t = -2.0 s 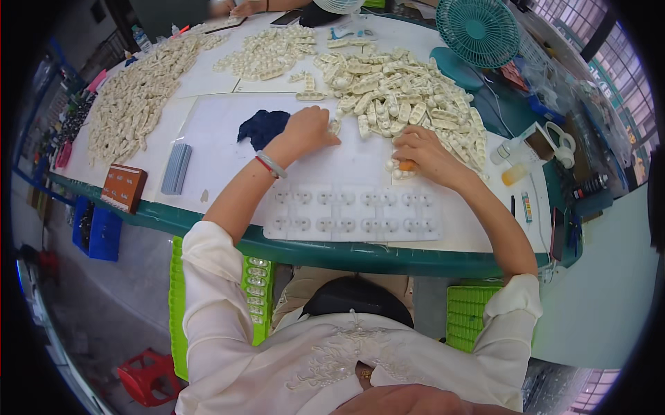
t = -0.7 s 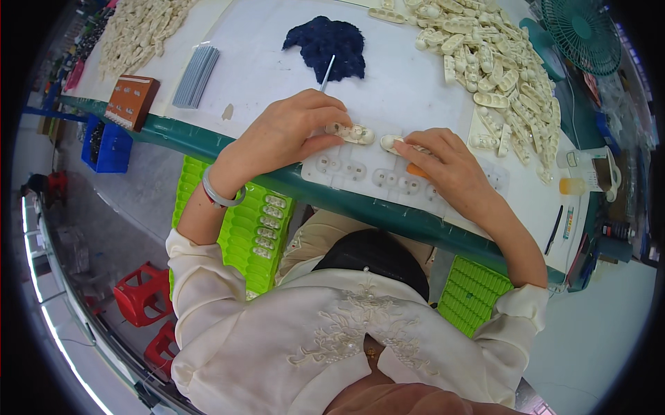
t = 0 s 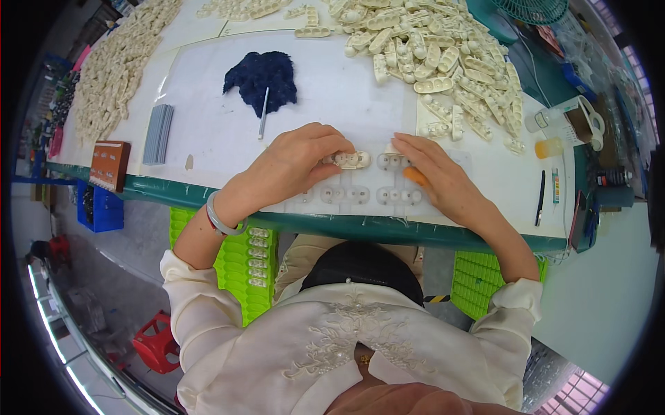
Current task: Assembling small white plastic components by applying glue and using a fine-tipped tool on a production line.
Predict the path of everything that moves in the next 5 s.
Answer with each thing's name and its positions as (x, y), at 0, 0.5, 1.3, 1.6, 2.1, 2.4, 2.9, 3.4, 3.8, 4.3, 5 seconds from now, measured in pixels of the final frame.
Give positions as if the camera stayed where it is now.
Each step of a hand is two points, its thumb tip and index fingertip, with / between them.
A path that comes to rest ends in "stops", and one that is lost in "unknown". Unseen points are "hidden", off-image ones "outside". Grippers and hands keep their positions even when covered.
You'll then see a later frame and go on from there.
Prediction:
cream oval plastic part: hidden hidden (418, 105) (434, 119) (464, 149) (443, 163) stops
cream oval plastic part: hidden hidden (353, 92) (374, 105) (287, 185) (285, 189) (293, 192) (287, 193) stops
cream oval plastic part: (433, 130) (433, 130) (433, 130) (433, 130) (433, 130) (433, 130) (433, 130) (421, 135) (396, 116) (353, 193) (340, 194)
cream oval plastic part: hidden hidden (375, 83) (396, 100) (484, 162) (473, 135) (451, 195) (447, 182) (443, 197) (398, 195) (394, 195)
cream oval plastic part: hidden hidden hidden hidden (441, 115) (441, 115) (441, 115) (441, 115) (441, 115) (441, 115) (458, 127)
left hand: (336, 172)/(351, 149) (359, 128)/(364, 90) (339, 76)/(353, 80) (355, 90)/(371, 93) (264, 194)/(278, 175) (262, 204)/(272, 186) (281, 205)/(287, 184) (411, 143)/(402, 127) (388, 120)/(381, 111) (340, 197)/(347, 183) (298, 208)/(298, 169)
right hand: (403, 176)/(395, 147) (413, 183)/(402, 167) (431, 134)/(418, 116) (403, 115)/(393, 84) (461, 158)/(462, 133) (455, 147)/(450, 130) (459, 209)/(451, 183) (459, 197)/(456, 172) (458, 210)/(453, 188) (418, 190)/(424, 170) (472, 148)/(467, 120)

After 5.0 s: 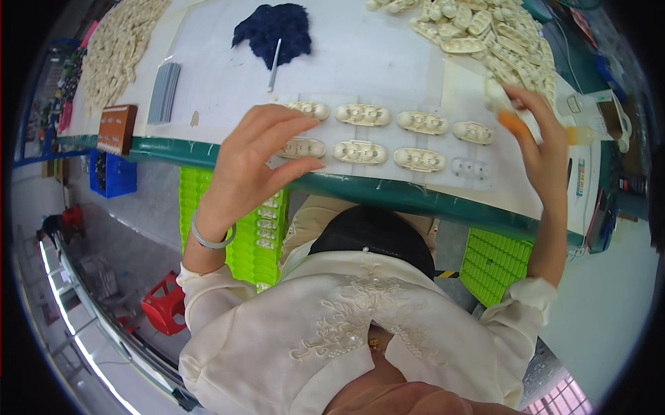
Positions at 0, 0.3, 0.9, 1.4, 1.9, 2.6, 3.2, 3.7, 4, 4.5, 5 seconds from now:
cream oval plastic part: (496, 96) (498, 175) (473, 169) stops
clear glue bottle with green nozzle: (570, 105) (570, 105) (570, 105) (570, 105) (573, 108) (555, 161) (532, 171) (534, 170) (528, 168) (569, 204) (566, 147)
left hand: (312, 163)/(316, 119) (292, 169)/(288, 124) (259, 137)/(239, 88) (266, 135)/(238, 90) (277, 140)/(245, 94) (283, 139)/(246, 92) (461, 143)/(469, 114) (458, 138)/(465, 119) (465, 147)/(472, 121) (302, 125)/(301, 60) (304, 157)/(278, 83)
right hand: (507, 122)/(506, 91) (502, 194)/(507, 168) (524, 164)/(549, 148) (591, 105)/(602, 118) (583, 102)/(591, 104) (571, 155)/(592, 145) (528, 174)/(550, 159) (519, 172)/(552, 162) (505, 172)/(540, 157) (576, 216)/(571, 182) (598, 167)/(565, 129)

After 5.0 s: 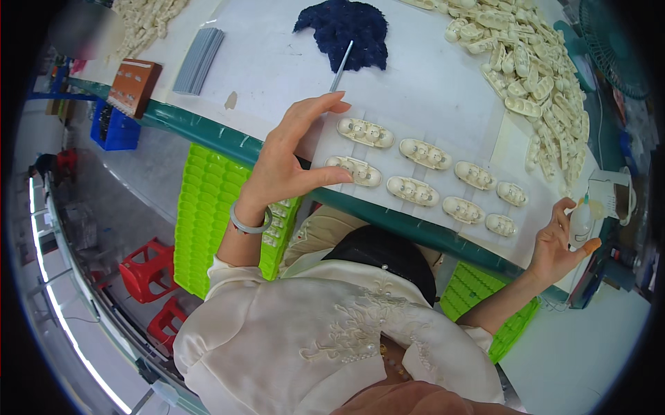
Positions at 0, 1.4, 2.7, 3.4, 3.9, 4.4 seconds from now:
clear glue bottle with green nozzle: (582, 223) (472, 174) (486, 199) (524, 225) (507, 226) (515, 236)
left hand: (350, 179)/(342, 95) (343, 168)/(337, 114) (337, 167)/(333, 117) (318, 153)/(313, 118) (298, 140)/(295, 119) (288, 132)/(289, 120)
right hand: (601, 243)/(584, 203) (451, 168)/(478, 137) (440, 190)/(494, 163) (520, 216)/(528, 198) (492, 209)/(512, 197) (496, 208)/(518, 209)

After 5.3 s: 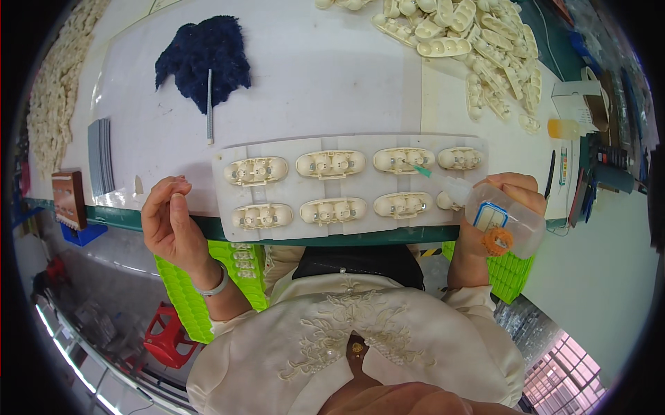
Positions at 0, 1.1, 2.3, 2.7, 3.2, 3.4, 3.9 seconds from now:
clear glue bottle with green nozzle: (502, 219) (529, 221) (393, 277) (372, 263) (392, 269) (405, 271) (444, 264)
left hand: (174, 198)/(167, 184) (156, 199)/(159, 188) (185, 191)/(175, 180) (194, 189)/(182, 179) (195, 189)/(183, 179) (194, 190)/(184, 177) (187, 189)/(175, 178)
right hand: (497, 213)/(504, 185) (530, 217)/(532, 189) (372, 289)/(395, 256) (343, 257)/(365, 237) (365, 268)/(397, 240) (383, 273)/(414, 243) (428, 261)/(442, 243)

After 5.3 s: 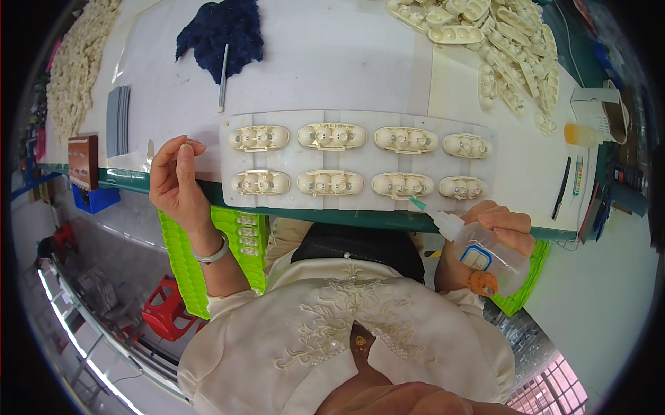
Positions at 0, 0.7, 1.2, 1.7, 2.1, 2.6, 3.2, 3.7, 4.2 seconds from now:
clear glue bottle with green nozzle: (489, 257) (516, 255) (516, 253) (519, 257) (509, 265) (564, 201) hidden hidden (588, 140)
thin blue-gray stick with white tip: (223, 78) (223, 78) (223, 78) (223, 78) (223, 78) (223, 78) (223, 78) (220, 66) (165, 111)
left hand: (184, 149)/(181, 137) (180, 145)/(179, 134) (173, 146)/(173, 134) (173, 144)/(171, 134) (173, 142)/(171, 132) (179, 138)/(178, 127) (218, 90)/(210, 75) (222, 77)/(223, 57) (177, 102)/(199, 104)
right hand: (462, 229)/(489, 236) (513, 271)/(520, 231) (506, 258)/(529, 223) (511, 261)/(533, 232) (510, 266)/(517, 248) (576, 246)/(590, 196) (564, 80)/(592, 94) (557, 84)/(592, 102) (277, 119)/(237, 76)

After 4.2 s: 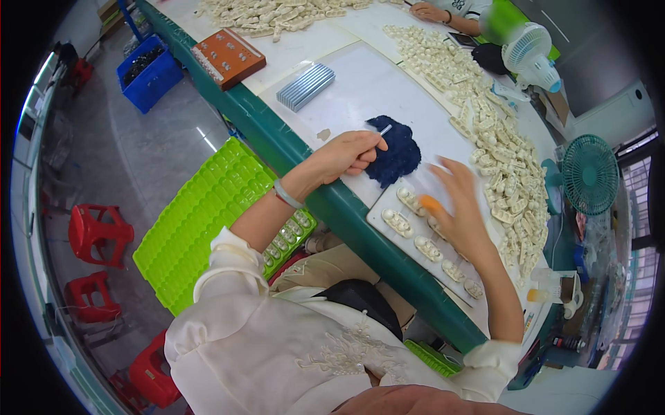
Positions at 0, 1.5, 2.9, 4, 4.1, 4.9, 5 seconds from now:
thin blue-gray stick with white tip: (378, 136) (278, 96) (267, 63) (387, 186) (393, 193) hidden hidden
thin blue-gray stick: hidden (319, 84) (303, 76) (502, 123) (497, 134) (451, 192) (436, 212)
left hand: (378, 138)/(383, 152) (292, 98)/(288, 113) (275, 71)/(272, 88) (407, 167)/(421, 201) (415, 175)/(427, 210) (423, 201)/(420, 223) (415, 195)/(412, 215)
right hand: (426, 203)/(431, 169) (331, 72)/(331, 72) (318, 80)/(316, 74) (481, 132)/(475, 123) (477, 144)/(469, 135) (443, 195)/(435, 195) (420, 214)/(414, 207)

